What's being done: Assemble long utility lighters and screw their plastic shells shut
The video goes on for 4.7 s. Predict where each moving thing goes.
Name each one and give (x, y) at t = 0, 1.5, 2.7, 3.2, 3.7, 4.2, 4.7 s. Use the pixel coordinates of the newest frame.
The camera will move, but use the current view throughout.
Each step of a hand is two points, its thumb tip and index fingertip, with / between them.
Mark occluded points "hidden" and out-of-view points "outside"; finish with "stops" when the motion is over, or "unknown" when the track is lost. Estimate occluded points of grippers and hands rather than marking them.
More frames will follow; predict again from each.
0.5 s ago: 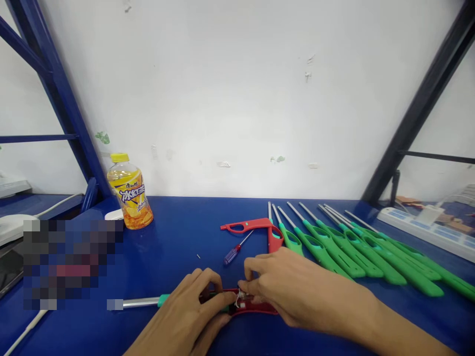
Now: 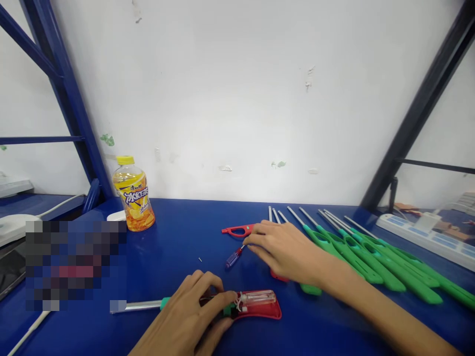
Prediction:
red long utility lighter with metal barrel: (232, 304) (216, 309) (204, 312) (210, 307) (209, 305) (213, 294) (214, 302)
red plastic lighter shell half: (245, 231) (238, 302) (233, 310) (240, 310) (239, 307) hidden hidden
small purple-handled screwdriver: (236, 255) (236, 255) (236, 255) (236, 255) (236, 255) (235, 259) (206, 237)
left hand: (222, 312)/(239, 298) (198, 301)/(206, 292) (182, 300)/(183, 308) (178, 298)/(204, 300) (183, 299)/(210, 287) (187, 306)/(208, 279) (202, 310)/(215, 280)
right hand: (252, 247)/(246, 248) (249, 316)/(243, 305) (246, 321)/(230, 296) (248, 336)/(235, 296) (245, 329)/(235, 298) (240, 267)/(234, 258) (195, 249)/(208, 248)

